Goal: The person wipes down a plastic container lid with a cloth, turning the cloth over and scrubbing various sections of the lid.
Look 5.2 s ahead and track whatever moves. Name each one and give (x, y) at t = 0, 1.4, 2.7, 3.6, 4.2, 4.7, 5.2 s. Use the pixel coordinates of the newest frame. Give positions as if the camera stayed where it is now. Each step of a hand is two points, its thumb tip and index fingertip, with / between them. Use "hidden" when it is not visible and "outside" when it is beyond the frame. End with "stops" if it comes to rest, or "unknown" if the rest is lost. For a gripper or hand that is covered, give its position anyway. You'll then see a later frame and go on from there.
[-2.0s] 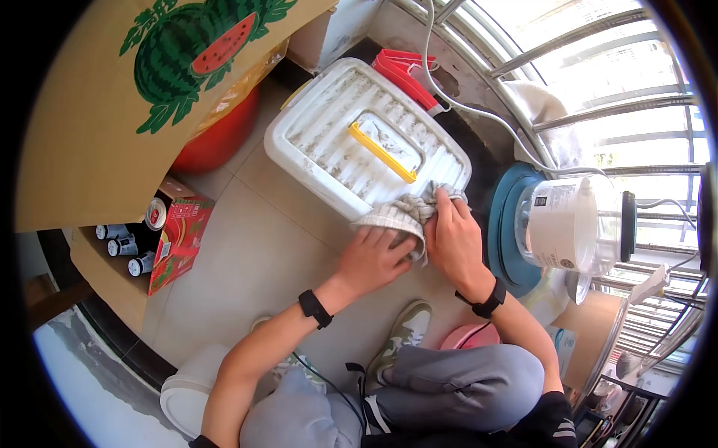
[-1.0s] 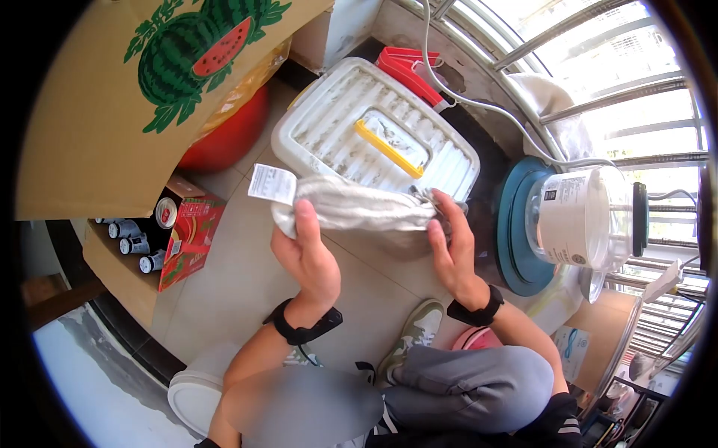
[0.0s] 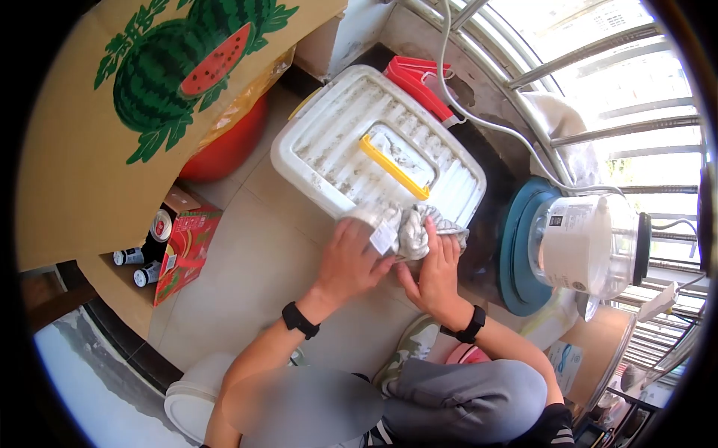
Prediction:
striped beige cloth: (406, 228) (376, 202) (405, 228) (344, 291) (322, 279) (407, 285) (436, 270)
left hand: (392, 255)/(379, 237) (351, 202)/(334, 178) (388, 250)/(391, 229) (290, 242)/(301, 212) (242, 257)/(289, 227) (336, 273)/(310, 227) (416, 272)/(446, 255)
right hand: (401, 264)/(433, 219) (384, 260)/(420, 211) (402, 263)/(443, 213) (423, 355)/(430, 356) (418, 308)/(435, 301) (492, 284)/(505, 264) (450, 239)/(488, 216)

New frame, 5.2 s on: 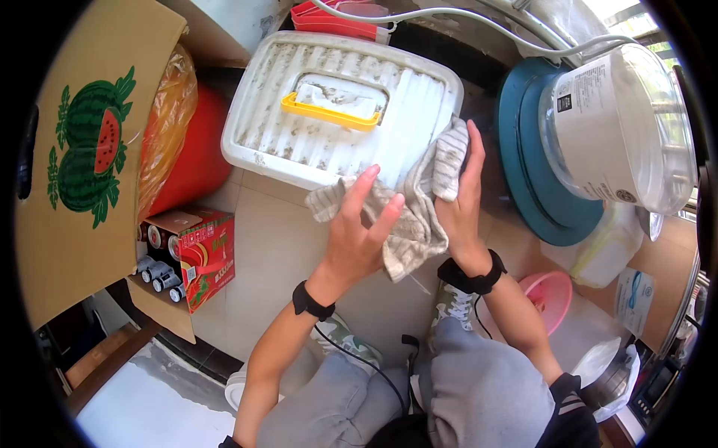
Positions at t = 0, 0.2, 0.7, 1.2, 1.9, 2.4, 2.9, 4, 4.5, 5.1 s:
striped beige cloth: (413, 211) (417, 206) (417, 201) (413, 198) (408, 206) (407, 219) (384, 204) (382, 197) (376, 200) (379, 207)
left hand: (393, 219)/(401, 192) (399, 213)/(411, 178) (396, 204)/(407, 166) (394, 206)/(403, 167) (389, 201)/(400, 169) (386, 230)/(376, 201) (305, 220)/(282, 205) (384, 207)/(368, 159) (370, 215)/(366, 171) (374, 221)/(373, 192)
right hand: (430, 167)/(470, 123) (433, 153)/(461, 117) (444, 159)/(460, 125) (432, 155)/(442, 114) (429, 152)/(429, 125) (482, 184)/(467, 168) (528, 197)/(519, 175) (422, 224)/(428, 192) (408, 228)/(430, 192) (414, 217)/(418, 185)

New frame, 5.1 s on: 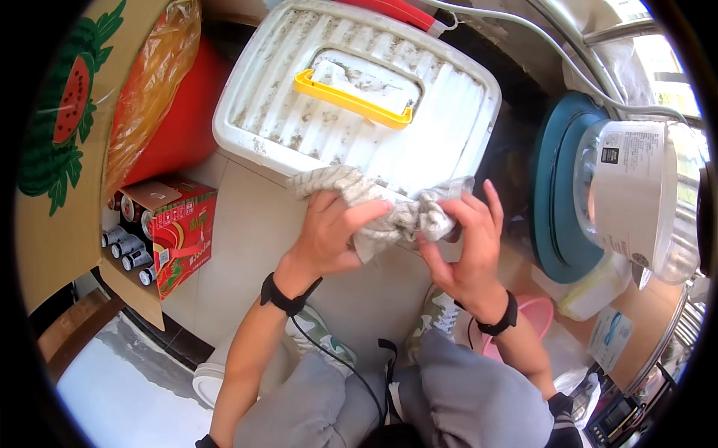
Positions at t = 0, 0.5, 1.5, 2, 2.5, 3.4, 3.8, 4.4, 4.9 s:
striped beige cloth: (393, 217) (378, 221) (374, 221) (359, 206) (353, 203) (359, 203) (359, 202) (338, 249) (299, 294)
left hand: (381, 230)/(391, 201) (383, 236)/(386, 201) (384, 234)/(385, 197) (375, 229)/(349, 202) (376, 228)/(355, 205) (369, 226)/(353, 205) (374, 225)/(354, 201) (225, 232)/(250, 170) (149, 254)/(196, 173)
right hand: (427, 234)/(443, 203) (406, 235)/(411, 199) (416, 227)/(419, 189) (388, 221)/(391, 176) (398, 209)/(381, 169) (381, 222)/(374, 182) (405, 217)/(395, 186) (560, 283)/(557, 263) (554, 382)/(578, 357)

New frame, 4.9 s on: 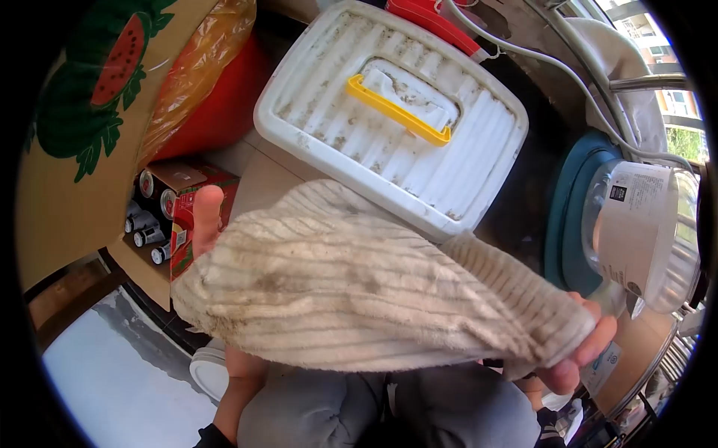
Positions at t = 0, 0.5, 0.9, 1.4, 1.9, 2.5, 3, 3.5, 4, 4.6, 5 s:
striped beige cloth: (370, 289) (398, 326) (401, 361) (409, 323) (405, 319) (432, 313) (410, 327) (395, 291) (483, 335) (435, 202) (436, 191)
left hand: (205, 238)/(256, 163) (179, 375)/(240, 238) (411, 356)/(433, 278) (382, 344)/(389, 315) (391, 315)/(401, 291) (407, 321)/(428, 304) (396, 339)/(423, 319) (319, 306)/(325, 275) (368, 414)/(403, 340) (419, 235)/(427, 191) (419, 237)/(415, 184)
right hand: (556, 381)/(577, 361) (589, 352)/(591, 326) (407, 388)/(421, 390) (438, 336)/(459, 331) (458, 354)/(427, 357) (439, 327)/(451, 307) (444, 330)/(443, 310) (475, 320)/(486, 305) (528, 347)/(561, 288) (445, 241)/(459, 222) (449, 233)/(468, 214)

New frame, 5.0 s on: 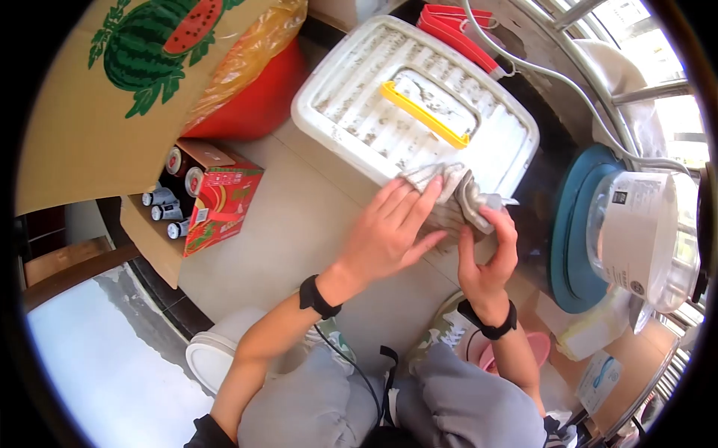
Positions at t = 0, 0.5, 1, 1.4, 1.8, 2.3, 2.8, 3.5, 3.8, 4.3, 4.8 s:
striped beige cloth: (454, 188) (377, 159) (399, 139) (397, 147) (394, 147) (400, 148) (400, 151) (403, 156) (397, 152) (396, 162) (392, 157)
left hand: (436, 231)/(437, 178) (364, 182)/(319, 139) (391, 179)/(372, 131) (393, 186)/(369, 135) (406, 210)/(374, 154) (409, 210)/(376, 160) (411, 207)/(383, 160) (411, 210)/(387, 163) (415, 209)/(386, 162) (413, 208)/(390, 164) (420, 209)/(393, 161)
right hand: (463, 230)/(483, 210) (388, 212)/(422, 143) (399, 174)/(443, 110) (412, 151)/(445, 97) (396, 181)/(413, 131) (398, 166)/(429, 116) (401, 170)/(427, 119) (415, 177)/(438, 131) (413, 142)/(435, 94) (402, 186)/(407, 152) (399, 180)/(400, 147)

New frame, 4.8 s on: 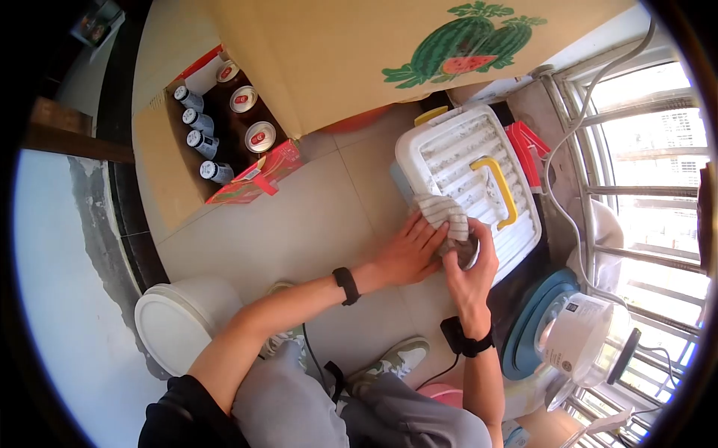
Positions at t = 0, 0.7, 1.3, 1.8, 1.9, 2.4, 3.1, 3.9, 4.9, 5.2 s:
striped beige cloth: (449, 222) (465, 270) (520, 289) (489, 225) (484, 222) (473, 227) (483, 232) (475, 225) (470, 241) (465, 236)
left hand: (438, 264)/(442, 222) (473, 364)/(508, 329) (456, 283)/(462, 257) (433, 210)/(432, 211) (433, 210)/(437, 212) (433, 210)/(438, 212) (435, 209)/(440, 212) (434, 210)/(440, 211) (433, 228)/(437, 229) (433, 227)/(437, 229)
right hand: (456, 244)/(469, 223) (501, 287)/(499, 251) (564, 288)/(565, 267) (490, 212)/(498, 194) (483, 213)/(490, 192) (469, 222)/(473, 202) (482, 205)/(481, 195) (484, 210)/(487, 190) (484, 204)/(483, 180) (483, 208)/(480, 183)

